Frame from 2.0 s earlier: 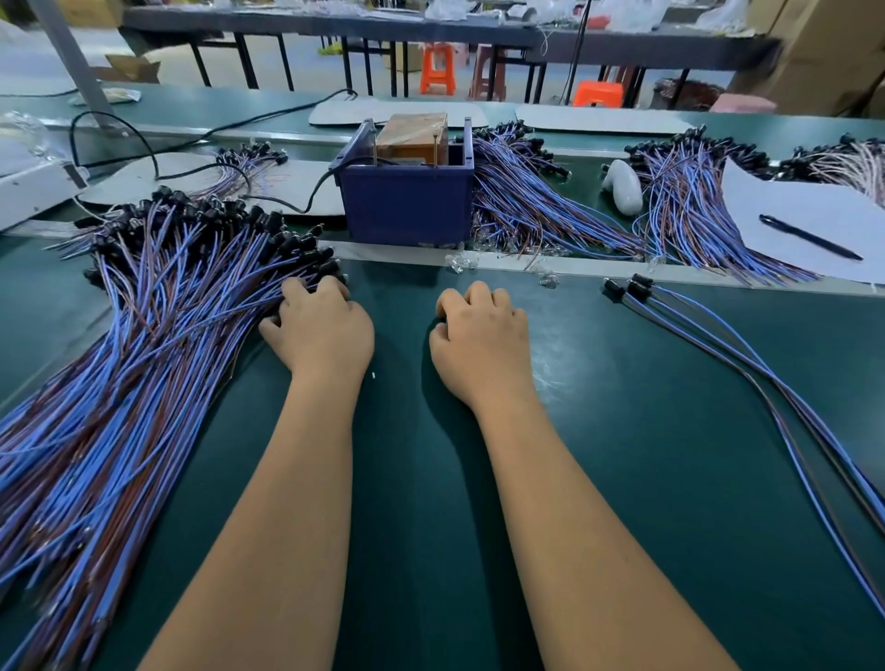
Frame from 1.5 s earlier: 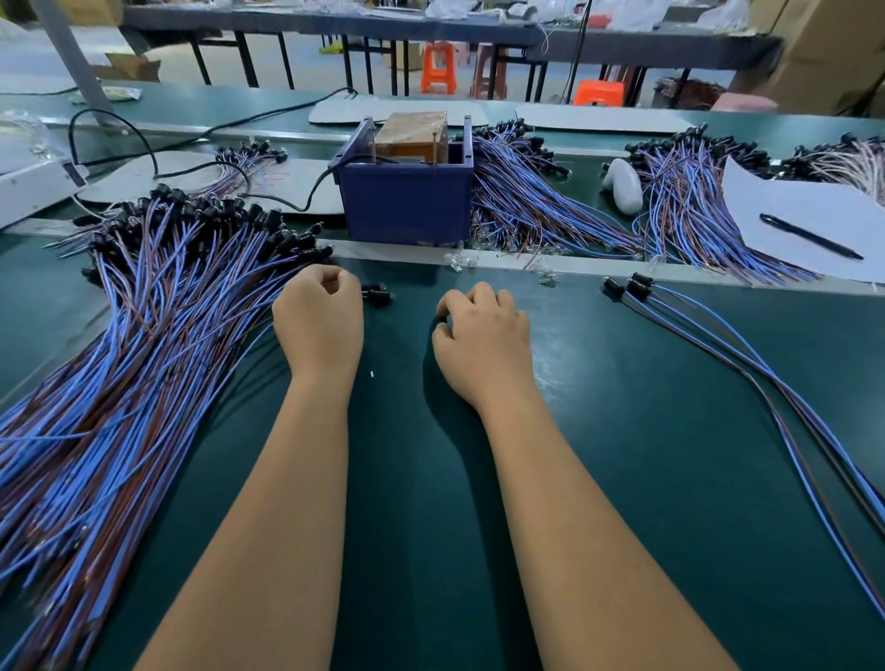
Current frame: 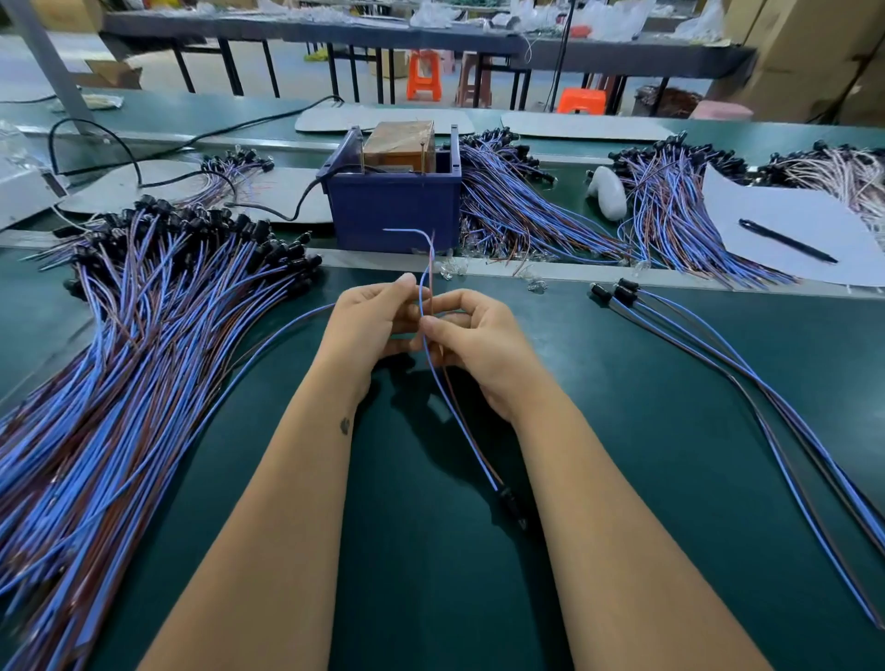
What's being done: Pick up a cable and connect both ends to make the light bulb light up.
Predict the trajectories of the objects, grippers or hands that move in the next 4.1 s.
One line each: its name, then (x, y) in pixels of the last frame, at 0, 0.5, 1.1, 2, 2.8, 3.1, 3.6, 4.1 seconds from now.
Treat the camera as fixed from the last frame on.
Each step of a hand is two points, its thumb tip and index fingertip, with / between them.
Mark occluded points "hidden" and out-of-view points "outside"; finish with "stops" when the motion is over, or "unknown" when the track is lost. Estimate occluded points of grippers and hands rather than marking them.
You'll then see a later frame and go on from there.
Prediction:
blue and brown cable with bulb: (434, 367) (407, 354) (395, 357) (369, 377) (372, 380) stops
left hand: (411, 278)/(431, 297) (415, 279)/(422, 284) (401, 273)/(406, 288) (387, 269)/(397, 263) (391, 269)/(400, 248) (392, 269)/(402, 249) stops
right hand: (419, 322)/(422, 315) (406, 327)/(411, 332) (429, 305)/(417, 304) (457, 291)/(447, 286) (454, 284)/(445, 282) (452, 281)/(442, 276) (454, 281)/(446, 278) (445, 280)/(438, 279)

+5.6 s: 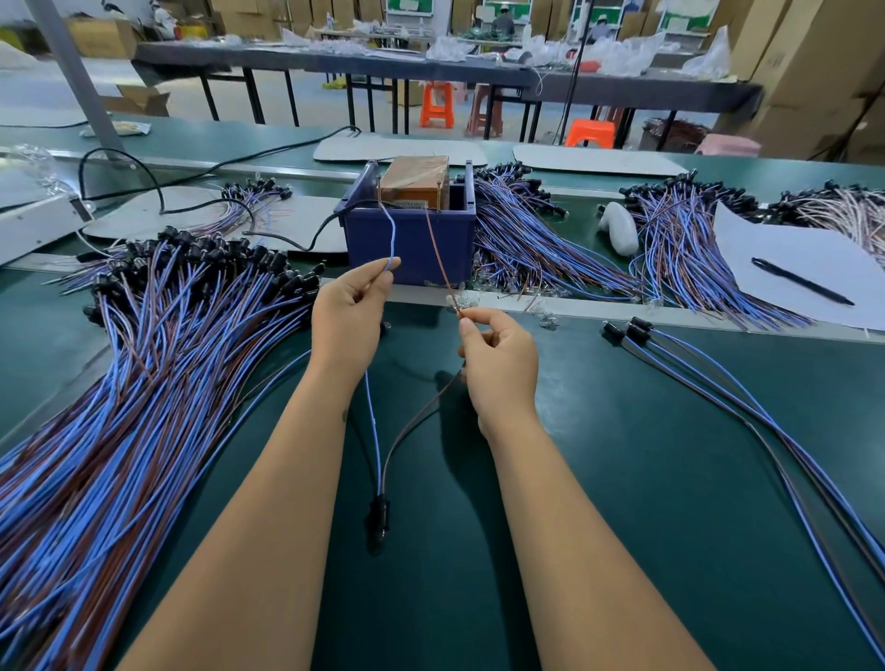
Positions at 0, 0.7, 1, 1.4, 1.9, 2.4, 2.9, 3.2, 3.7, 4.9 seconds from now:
blue and brown cable with bulb: (368, 376) (364, 381) (358, 382) (358, 384) (414, 401) (419, 315) (548, 399) (562, 459) (838, 488) (770, 450)
blue and brown cable with bulb: (245, 422) (245, 422) (245, 422) (245, 422) (245, 422) (245, 422) (245, 422) (245, 422) (245, 422) (276, 400)
left hand: (382, 272)/(395, 256) (389, 278)/(399, 265) (379, 282)/(390, 268) (379, 282)/(391, 271) (436, 311)/(444, 322) (381, 294)/(381, 305) (529, 419)/(541, 420) (497, 408)/(565, 405) (493, 398)/(538, 401) (383, 322)/(404, 308)
right hand: (463, 318)/(452, 316) (466, 319)/(456, 316) (472, 318)/(461, 314) (476, 317)/(464, 314) (437, 333)/(419, 330) (465, 307)/(443, 295) (575, 316)/(568, 321) (556, 334)/(550, 343) (706, 386)/(702, 375) (448, 338)/(436, 346)

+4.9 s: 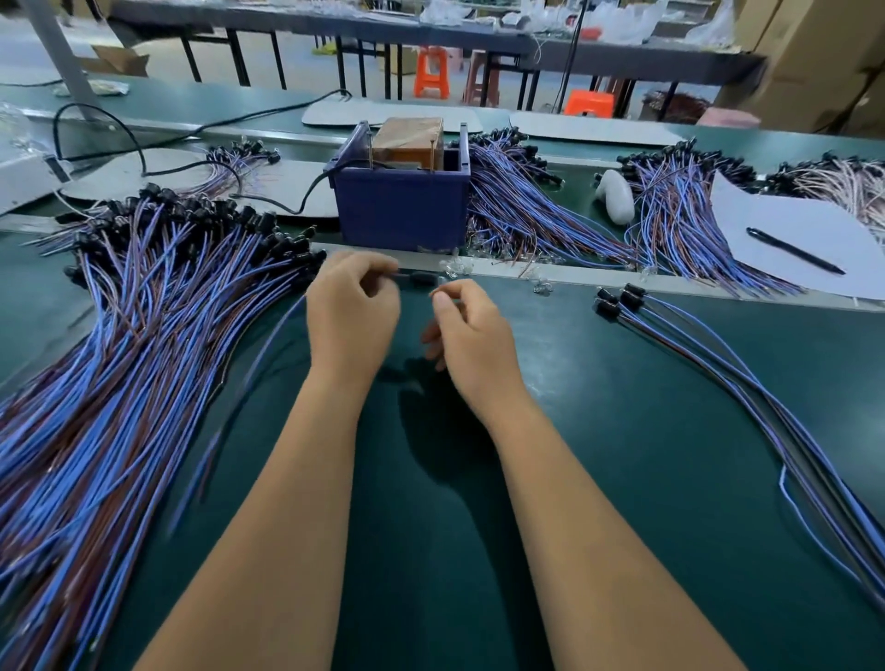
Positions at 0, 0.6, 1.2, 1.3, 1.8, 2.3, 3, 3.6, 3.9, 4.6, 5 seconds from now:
blue and brown cable with bulb: (265, 353) (474, 300) (472, 323) (464, 312) (439, 309) (438, 316) (400, 332) (386, 338) (386, 337) (432, 330) (408, 286)
left hand: (374, 282)/(396, 268) (521, 330)/(511, 378) (423, 271)/(436, 304) (424, 274)/(435, 307) (439, 291)/(454, 297) (429, 284)/(444, 295) (393, 284)/(408, 299) (374, 287)/(384, 301) (375, 289)/(378, 306) (436, 282)/(450, 291) (400, 271)/(405, 279)
right hand: (440, 298)/(428, 306) (480, 286)/(462, 287) (458, 291)/(459, 278) (458, 293)/(455, 285) (440, 310)/(431, 309) (452, 304)/(445, 301) (470, 298)/(464, 298) (469, 298)/(464, 297) (469, 298)/(464, 298) (432, 310)/(431, 311) (407, 329)/(407, 279)

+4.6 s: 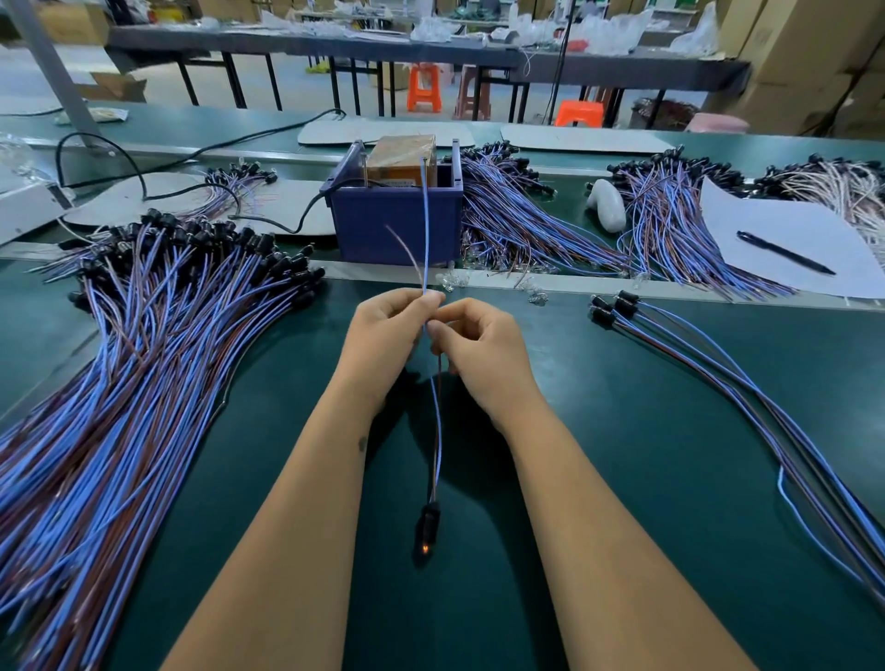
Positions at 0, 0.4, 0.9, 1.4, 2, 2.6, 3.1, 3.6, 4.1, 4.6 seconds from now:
blue and brown cable with bulb: (429, 346) (404, 304) (498, 356) (600, 451) (714, 391) (732, 418) stops
blue and brown cable with bulb: hidden hidden hidden hidden hidden hidden (249, 434) (295, 393) (364, 349) (479, 289)
left hand: (432, 296)/(447, 305) (398, 287)/(402, 295) (478, 364)/(492, 349) (479, 387)/(528, 392) (475, 384)/(527, 394) (334, 331)/(344, 322) (327, 334)/(332, 314) (407, 289)/(437, 280) (482, 355)/(515, 363) (460, 345)/(472, 360)
right hand: (430, 324)/(428, 325) (405, 343)/(404, 295) (562, 292)/(537, 302) (554, 331)/(537, 329) (573, 335)/(561, 308) (471, 331)/(450, 332) (466, 332)/(444, 334) (452, 292)/(384, 314) (471, 299)/(423, 330) (480, 305)/(484, 293)

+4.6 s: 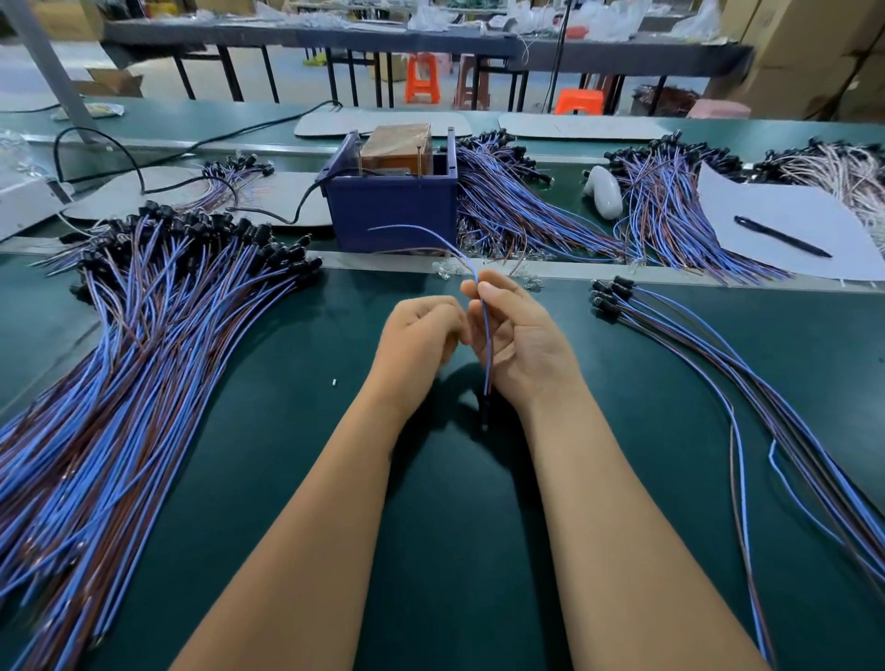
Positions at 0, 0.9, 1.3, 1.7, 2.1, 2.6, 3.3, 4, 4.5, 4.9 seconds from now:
blue and brown cable with bulb: (473, 274) (434, 333) (413, 352) (415, 352) (401, 347) (393, 349) (385, 351) (375, 351) stops
left hand: (454, 329)/(466, 344) (431, 297)/(453, 293) (402, 304)/(428, 295) (414, 304)/(441, 304) (389, 289)/(412, 286) (383, 297)/(409, 285) (367, 298)/(389, 285) (344, 295)/(365, 279) stops
right hand: (475, 290)/(478, 278) (428, 313)/(420, 316) (453, 314)/(445, 297) (445, 308)/(439, 308) (456, 293)/(452, 298) (470, 291)/(460, 286) (473, 289)/(463, 283) (476, 290)/(467, 284) stops

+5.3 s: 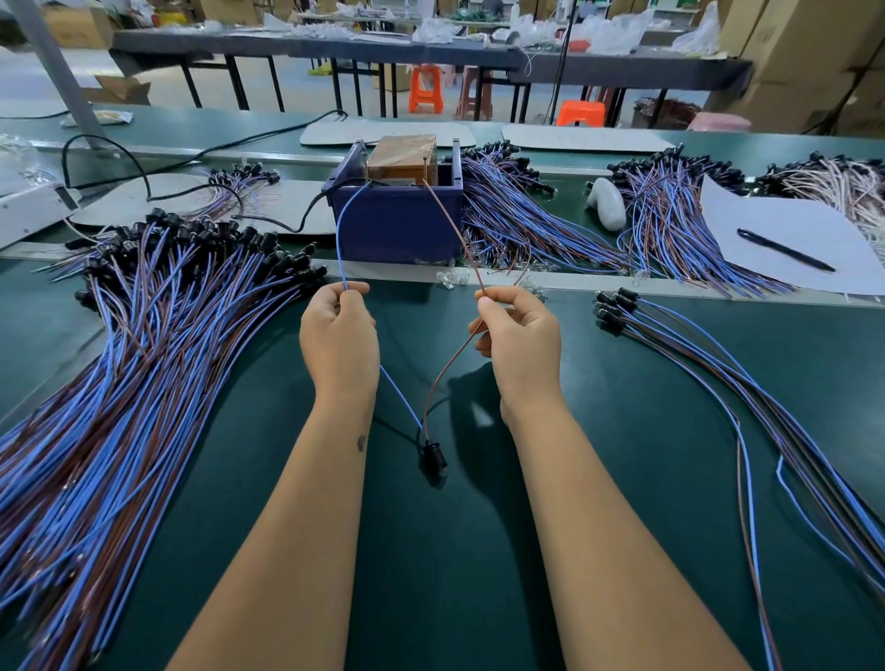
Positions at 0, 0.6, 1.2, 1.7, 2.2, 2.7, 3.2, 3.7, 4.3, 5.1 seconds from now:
blue and brown cable with bulb: (379, 362) (376, 363) (377, 361) (421, 334) (438, 299) (548, 428) (801, 435) hidden hidden hidden
blue and brown cable with bulb: hidden hidden hidden hidden hidden hidden hidden hidden (247, 412) (293, 300)
left hand: (346, 306)/(367, 290) (339, 307)/(361, 289) (348, 303)/(369, 288) (422, 292)/(439, 297) (434, 290)/(423, 297) (465, 354)/(494, 322) (465, 347)/(497, 332) (377, 324)/(395, 321) (319, 335)/(322, 303) (459, 311)/(486, 314)
right hand: (484, 303)/(475, 297) (484, 301)/(478, 296) (485, 302)/(477, 296) (447, 319)/(427, 304) (507, 277)/(472, 278) (527, 305)/(517, 332) (700, 362)/(713, 353) (410, 350)/(416, 331) (420, 340)/(411, 346) (450, 324)/(429, 311)

